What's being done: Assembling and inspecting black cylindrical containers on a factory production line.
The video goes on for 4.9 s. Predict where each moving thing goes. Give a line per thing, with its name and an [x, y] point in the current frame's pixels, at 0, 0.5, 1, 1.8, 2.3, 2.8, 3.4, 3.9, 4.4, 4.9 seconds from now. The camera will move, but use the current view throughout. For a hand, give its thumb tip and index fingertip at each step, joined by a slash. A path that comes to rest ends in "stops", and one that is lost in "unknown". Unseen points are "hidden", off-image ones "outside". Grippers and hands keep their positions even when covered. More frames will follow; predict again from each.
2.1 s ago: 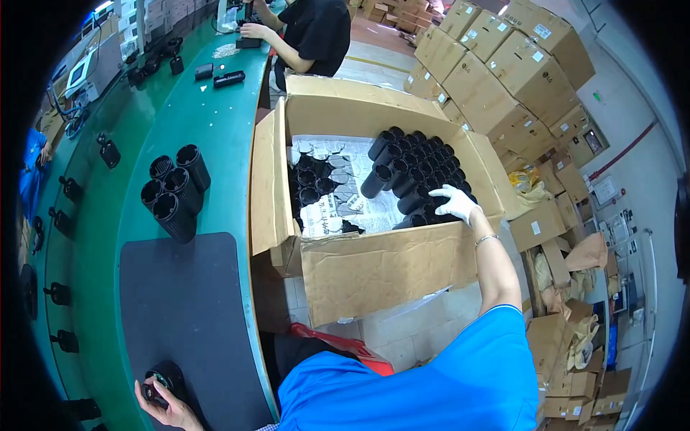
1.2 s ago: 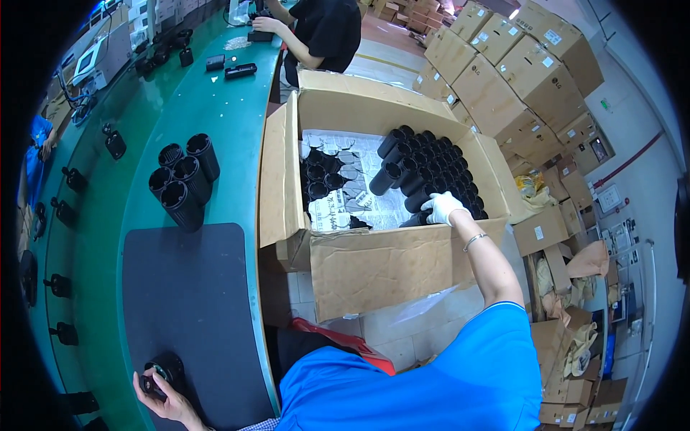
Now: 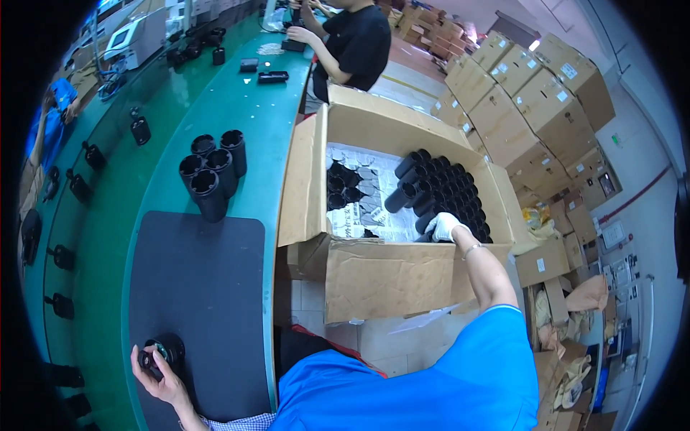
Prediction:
black perforated cylindrical shell: hidden [325, 260] [151, 342] [151, 317] [142, 344] [148, 372] [113, 374] [123, 393] [111, 412] hidden
black perforated cylindrical shell: hidden [308, 215] [177, 270] [159, 257] stops
black perforated cylindrical shell: hidden [294, 171] [163, 246] [154, 242] stops
black perforated cylindrical shell: hidden hidden [171, 212] [159, 220] stops
black cylindrical base with stem: [163, 356] [141, 375] [141, 407] [133, 377] [134, 371] [102, 401] [113, 422] [126, 424] outside [123, 412]
left hand: [154, 355]/[136, 347] [163, 352]/[144, 343] [171, 355]/[152, 346] [184, 349]/[136, 334] [184, 348]/[144, 333] [143, 372]/[119, 343] [160, 381]/[131, 348] [173, 384]/[142, 348] [168, 389]/[141, 358] [169, 376]/[144, 348]
right hand: [440, 237]/[432, 231] [356, 222]/[324, 213] [191, 264]/[177, 259] [213, 291]/[210, 278] [198, 328]/[183, 280] [212, 352]/[185, 307] [177, 322]/[152, 270] [176, 334]/[145, 296] [153, 350]/[121, 322] [147, 347]/[102, 285]

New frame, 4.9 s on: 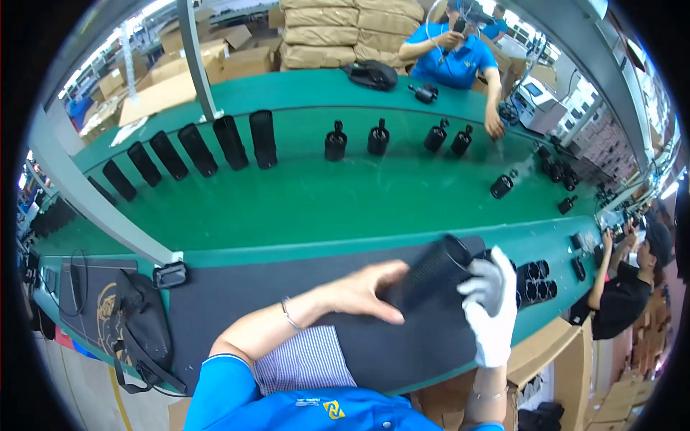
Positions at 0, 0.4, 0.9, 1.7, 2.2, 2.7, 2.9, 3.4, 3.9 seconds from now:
black perforated cylindrical shell: [442, 266] [299, 118] [310, 127] stops
black perforated cylindrical shell: [492, 287] [492, 287] [492, 287] [492, 287] [459, 313] [413, 311] [426, 315] [454, 331] [454, 327]
black cylindrical base with stem: [403, 294] [300, 142] [312, 155] stops
black cylindrical base with stem: [335, 145] [335, 145] [335, 145] [381, 273] [376, 269] [368, 272] [369, 289] [387, 318] [392, 324]
left hand: [397, 313]/[406, 279] [306, 154]/[286, 138] [349, 154]/[332, 126] [364, 283]/[371, 247] [364, 286]/[352, 231] [354, 290]/[357, 250] [349, 310]/[358, 264] [370, 350]/[393, 299] [383, 358]/[407, 309]
right hand: [457, 311]/[488, 256] [407, 334]/[416, 314] [406, 337]/[410, 325] [464, 315]/[479, 299] [434, 313]/[454, 301] [396, 332]/[424, 305] [401, 339]/[435, 309] [447, 349]/[460, 318] [464, 329]/[458, 312]

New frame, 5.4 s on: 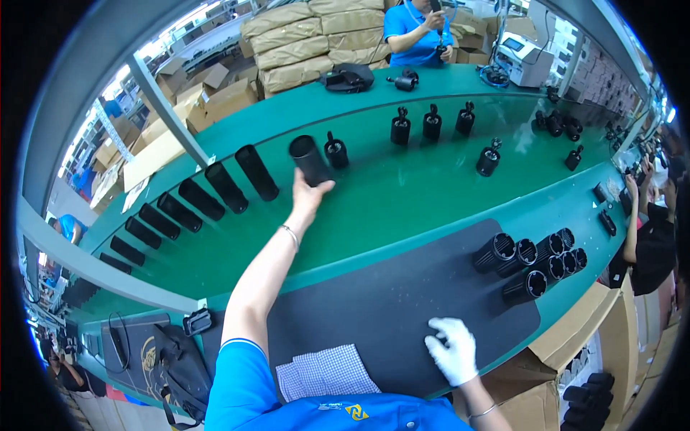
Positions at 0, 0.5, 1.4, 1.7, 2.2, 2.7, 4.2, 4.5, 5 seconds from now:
black perforated cylindrical shell: [524, 288] [524, 288] [508, 308] [459, 305] [467, 316] [470, 331] [390, 187] [316, 142] [311, 151]
black cylindrical base with stem: [336, 154] [336, 154] [406, 281] [401, 284] [405, 297] [411, 327] [385, 232] [327, 165] [323, 174]
left hand: [330, 188]/[314, 172] [346, 190]/[322, 166] [381, 275]/[389, 245] [393, 294]/[378, 248] [388, 309]/[397, 277] [401, 353]/[417, 308] [377, 240]/[376, 215] [328, 173]/[314, 157] [342, 193]/[321, 172]
right hand: [433, 340]/[434, 323] [429, 341]/[429, 332] [493, 309]/[522, 287] [452, 320]/[481, 294] [452, 340]/[479, 308] [470, 340]/[484, 308] [443, 294]/[448, 265] [425, 321]/[425, 308] [425, 321]/[423, 310]

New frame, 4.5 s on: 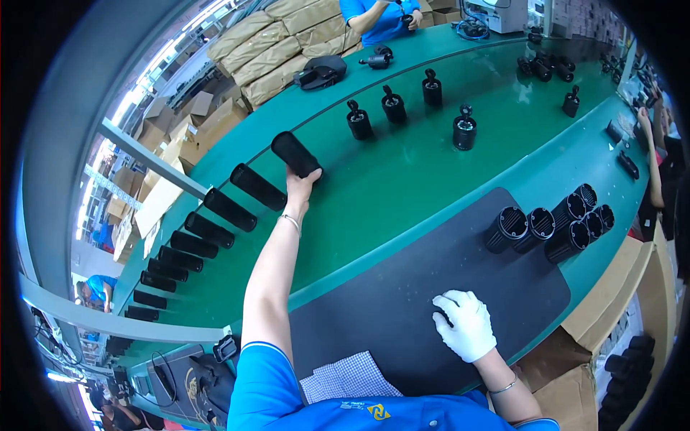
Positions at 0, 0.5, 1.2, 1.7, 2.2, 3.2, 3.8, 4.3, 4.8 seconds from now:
black perforated cylindrical shell: [291, 151] [283, 168] stops
black perforated cylindrical shell: [506, 230] [506, 230] [506, 230] [500, 279] [492, 291] [477, 321] [473, 313] [474, 289] [377, 191]
black cylindrical base with stem: [310, 170] [306, 185] stops
black cylindrical base with stem: [359, 124] [359, 124] [367, 137] [442, 296] [416, 297] [423, 337] [426, 337] [423, 326] [390, 230]
left hand: [320, 175]/[302, 162] [338, 192]/[311, 176] [334, 135]/[332, 125] [395, 277]/[401, 252] [419, 317]/[398, 261] [424, 366]/[437, 310] [441, 357]/[443, 310] [416, 312]/[440, 313] [400, 244]/[394, 215]
right hand: [442, 316]/[441, 302] [442, 316]/[439, 304] [462, 296]/[475, 265] [485, 285]/[511, 254] [477, 315]/[502, 284] [493, 299]/[490, 292] [490, 282]/[488, 284] [481, 262]/[478, 260] [435, 275]/[440, 238]

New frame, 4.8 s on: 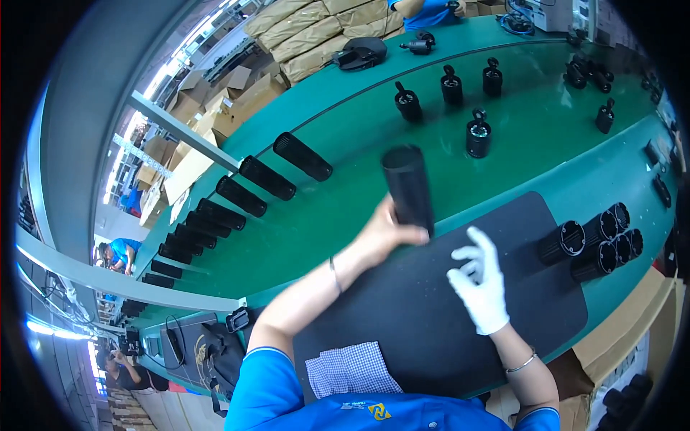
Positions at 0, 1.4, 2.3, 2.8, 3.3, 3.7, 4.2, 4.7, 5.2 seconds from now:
black perforated cylindrical shell: [406, 180] [329, 124] stops
black cylindrical base with stem: [415, 222] [347, 149] stops
left hand: [424, 238]/[422, 206] [285, 133]/[273, 140] [404, 272]/[405, 237] [440, 332]/[439, 313] [445, 329]/[444, 314] [451, 325]/[451, 312] [456, 325]/[454, 316] [462, 326]/[457, 318] [464, 325]/[461, 319]
right hand: [456, 275]/[466, 238] [444, 292]/[442, 277] [446, 289]/[441, 276] [448, 296]/[439, 280] [451, 296]/[441, 281] [460, 278]/[454, 273] [467, 262]/[465, 257] [478, 254]/[484, 271] [481, 256]/[492, 270]

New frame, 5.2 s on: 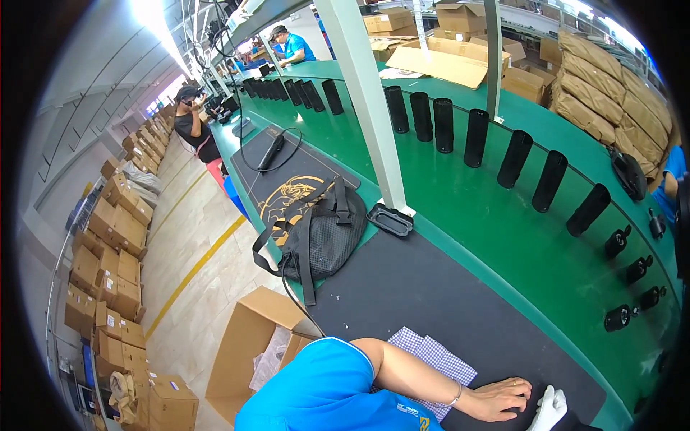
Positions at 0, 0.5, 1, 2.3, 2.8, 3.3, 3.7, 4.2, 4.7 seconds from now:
left hand: [509, 415]/[515, 410] [509, 415]/[511, 412] [511, 415]/[519, 409] [505, 419]/[504, 415] [514, 410]/[522, 404] [512, 410]/[523, 406] [497, 405]/[511, 401] [494, 401]/[504, 399] [491, 402]/[510, 394]
right hand: [550, 387]/[542, 402] [551, 390]/[542, 403] [553, 392]/[544, 403] [564, 394]/[552, 406] [568, 393]/[557, 403] [553, 398]/[550, 403] [543, 396]/[535, 408] [543, 384]/[541, 396] [567, 429]/outside

